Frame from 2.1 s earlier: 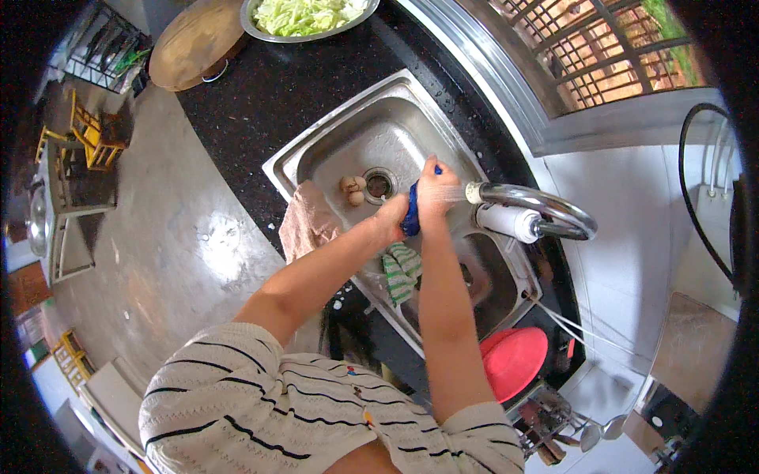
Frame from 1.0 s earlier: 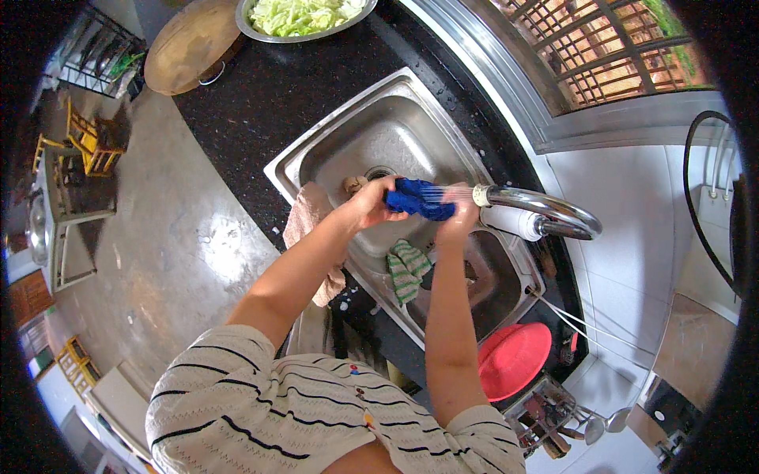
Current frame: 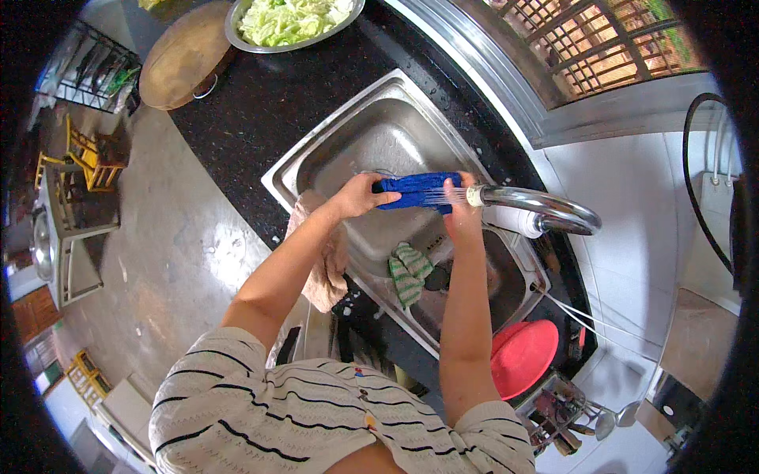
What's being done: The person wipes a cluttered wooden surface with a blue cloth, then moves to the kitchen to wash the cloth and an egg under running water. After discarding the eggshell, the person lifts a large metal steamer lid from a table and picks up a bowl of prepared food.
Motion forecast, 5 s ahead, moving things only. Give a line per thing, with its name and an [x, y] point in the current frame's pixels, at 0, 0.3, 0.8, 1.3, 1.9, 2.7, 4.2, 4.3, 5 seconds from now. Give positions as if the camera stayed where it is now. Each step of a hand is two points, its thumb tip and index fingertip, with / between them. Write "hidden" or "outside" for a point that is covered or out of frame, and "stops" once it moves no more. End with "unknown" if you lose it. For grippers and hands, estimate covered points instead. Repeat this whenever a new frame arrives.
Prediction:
blue cloth: [419, 191] [402, 192] [405, 227] [406, 203] [401, 226] [426, 193] [433, 172] [437, 176] [428, 227]
left hand: [400, 192]/[397, 184] [398, 176]/[405, 181] [415, 197]/[417, 208] [393, 186]/[394, 164] [409, 191]/[417, 198] [402, 182]/[408, 208] [420, 217]/[412, 204] [421, 217]/[413, 205] [433, 248]/[433, 253]
right hand: [443, 182]/[448, 173] [413, 184]/[419, 191] [425, 180]/[422, 190] [420, 208]/[416, 199] [411, 179]/[409, 192] [420, 209]/[423, 200] [430, 164]/[423, 174] [433, 168]/[425, 178] [436, 192]/[428, 198]

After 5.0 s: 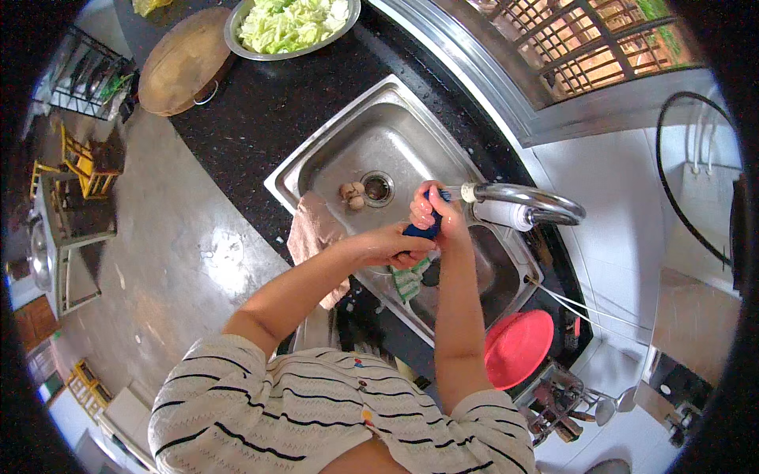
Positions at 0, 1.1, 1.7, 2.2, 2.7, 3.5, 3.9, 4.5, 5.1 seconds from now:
blue cloth: [426, 223] [434, 231] [403, 252] [376, 261] [267, 265] [249, 333] [189, 393] [128, 380] [118, 398]
eggshells: [352, 194] [352, 194] [352, 194] [352, 194] [356, 194] [358, 184] [142, 270] [71, 303] [57, 346]
left hand: [431, 242]/[430, 247] [433, 256]/[422, 232] [397, 266]/[395, 241] [383, 265]/[377, 247] [268, 262]/[281, 235] [235, 316]/[222, 290] [177, 392]/[170, 389] [126, 381]/[117, 376] [117, 402]/[119, 406]
right hand: [432, 191]/[425, 196] [470, 215]/[457, 216] [534, 231]/[507, 221] [400, 207]/[398, 189] [353, 205]/[369, 176] [352, 180]/[368, 162] [139, 272]/[134, 251] [74, 310]/[68, 302] [58, 349]/[55, 347]

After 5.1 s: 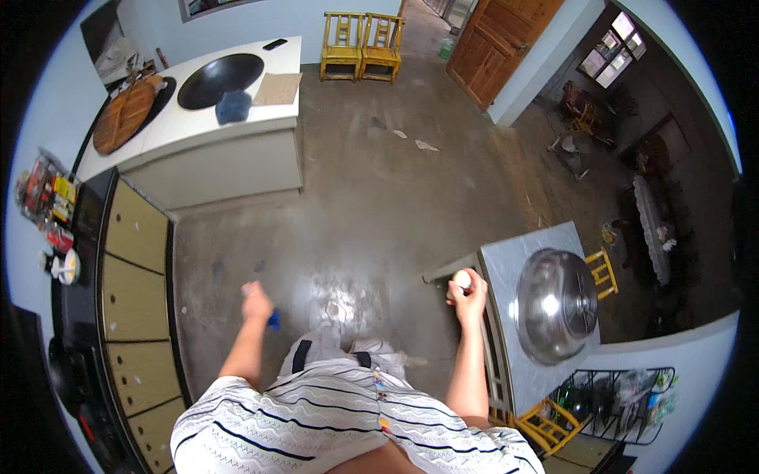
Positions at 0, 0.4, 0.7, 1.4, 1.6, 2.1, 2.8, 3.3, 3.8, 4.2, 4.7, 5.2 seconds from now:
blue cloth: [273, 319] [419, 153] [371, 105] [452, 40] [436, 32] [451, 12] [435, 14] [434, 15] [444, 39] [446, 43] [447, 37] [446, 37]
eggshells: [463, 280] [500, 167] [473, 73] [496, 44] [481, 23] [464, 3] [461, 16] [462, 28] stops
left hand: [267, 299]/[260, 283] [411, 142]/[416, 129] [367, 95]/[365, 85] [452, 37]/[450, 33] [433, 28]/[430, 25] [451, 11]/[451, 10] [436, 15]/[439, 15] [434, 16]/[436, 17] [447, 39]/[446, 41] [451, 44]/[449, 45] [451, 38]/[449, 39] [448, 38]/[448, 38]
right hand: [456, 286]/[470, 273] [491, 181]/[500, 176] [468, 92]/[473, 85] [496, 58]/[499, 56] [480, 35]/[483, 31] [461, 17]/[464, 15] [456, 34]/[459, 34] [456, 48]/[458, 48] [453, 50]/[452, 55] [455, 46]/[456, 53] stops

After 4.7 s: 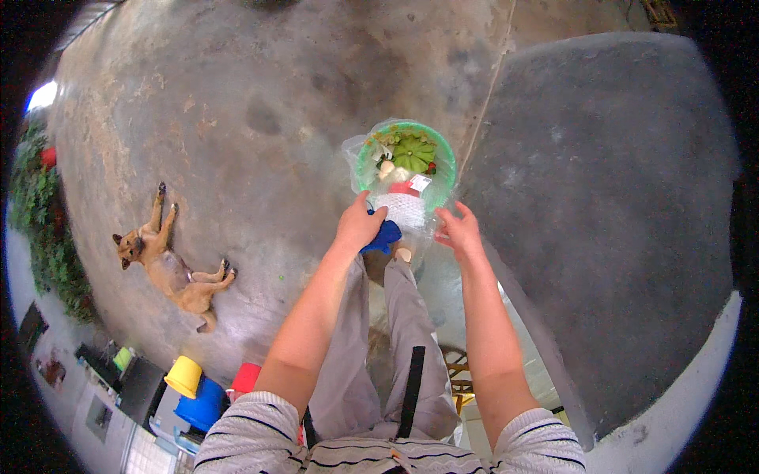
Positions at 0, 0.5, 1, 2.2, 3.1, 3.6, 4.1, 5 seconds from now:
blue cloth: [382, 236] [371, 237] [406, 459] [505, 466] [474, 458] [458, 446] hidden hidden
clear plastic liner of a green bin: [403, 184] [396, 172] [440, 340] hidden hidden hidden hidden hidden
yellow wooden chair: [438, 411] [438, 411] [438, 411] [434, 401] [445, 383] stops
left hand: [385, 209]/[363, 188] [370, 209]/[349, 180] [429, 383]/[423, 353] [503, 454]/[504, 448] [472, 453]/[465, 452] [460, 429]/[452, 431] [563, 412]/[567, 408] [621, 390]/[621, 388]
right hand: [436, 209]/[454, 202] [421, 205]/[432, 189] [390, 427]/[439, 396] [441, 430]/[429, 423] [462, 439]/[455, 441] [450, 430]/[433, 432] [532, 438]/[534, 440] [606, 411]/[609, 411]

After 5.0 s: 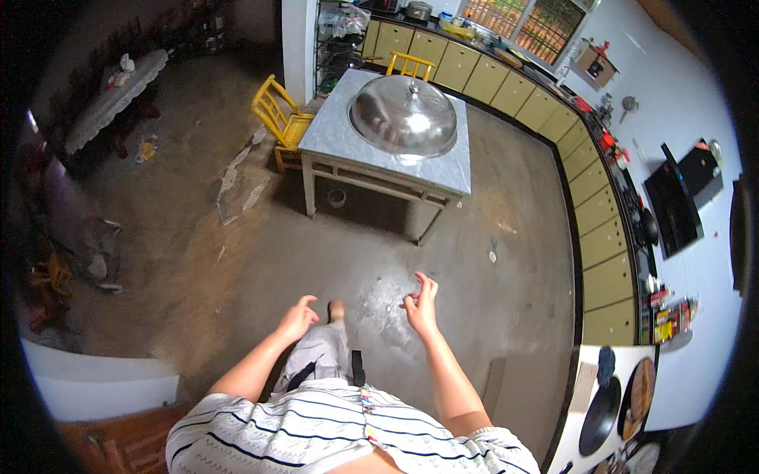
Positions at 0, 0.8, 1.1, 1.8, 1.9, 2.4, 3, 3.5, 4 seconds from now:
large domed metal lid: [403, 115] [403, 102] [400, 109] [495, 132] [510, 163] [509, 277] [509, 292] [509, 270] [512, 273]
left hand: [311, 314]/[317, 302] [364, 143]/[351, 146] [355, 131]/[349, 149] [433, 155]/[429, 169] [446, 168]/[442, 185] [457, 237]/[447, 252] [479, 259]/[470, 273] [472, 243]/[470, 255] [473, 247]/[471, 260]
right hand: [411, 299]/[419, 275] [410, 103]/[422, 91] [407, 101]/[414, 95] [528, 153]/[544, 150] [541, 188]/[559, 188] [516, 284]/[530, 293] [519, 312]/[532, 322] [528, 302]/[541, 311] [532, 303]/[544, 311]

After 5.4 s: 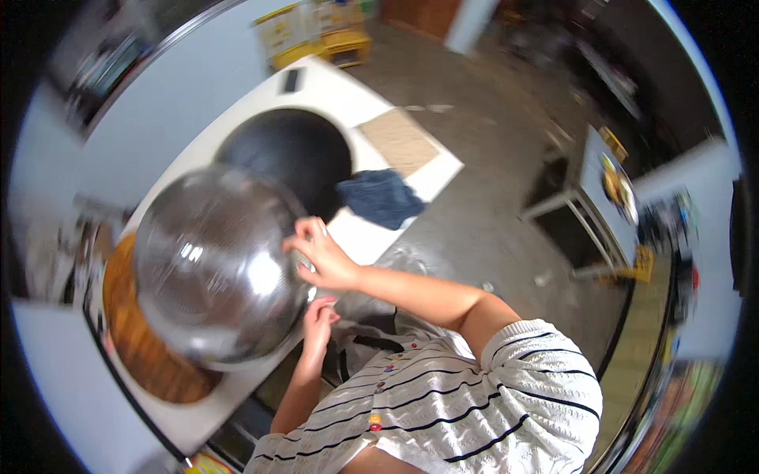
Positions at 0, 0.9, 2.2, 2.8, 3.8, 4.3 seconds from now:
white plate of green peppers: [619, 387] [619, 387] [639, 188] [635, 205] [619, 229] [623, 226]
left hand: [329, 307]/[335, 300] [565, 260]/[559, 235] [618, 175]/[611, 180] [622, 197]/[618, 199] [611, 222]/[605, 219] [601, 168]/[597, 165]
right hand: [307, 266]/[292, 246] [584, 276]/[587, 273] [623, 209]/[620, 209] [626, 226]/[624, 225] [618, 248]/[618, 248] [612, 203]/[608, 205]

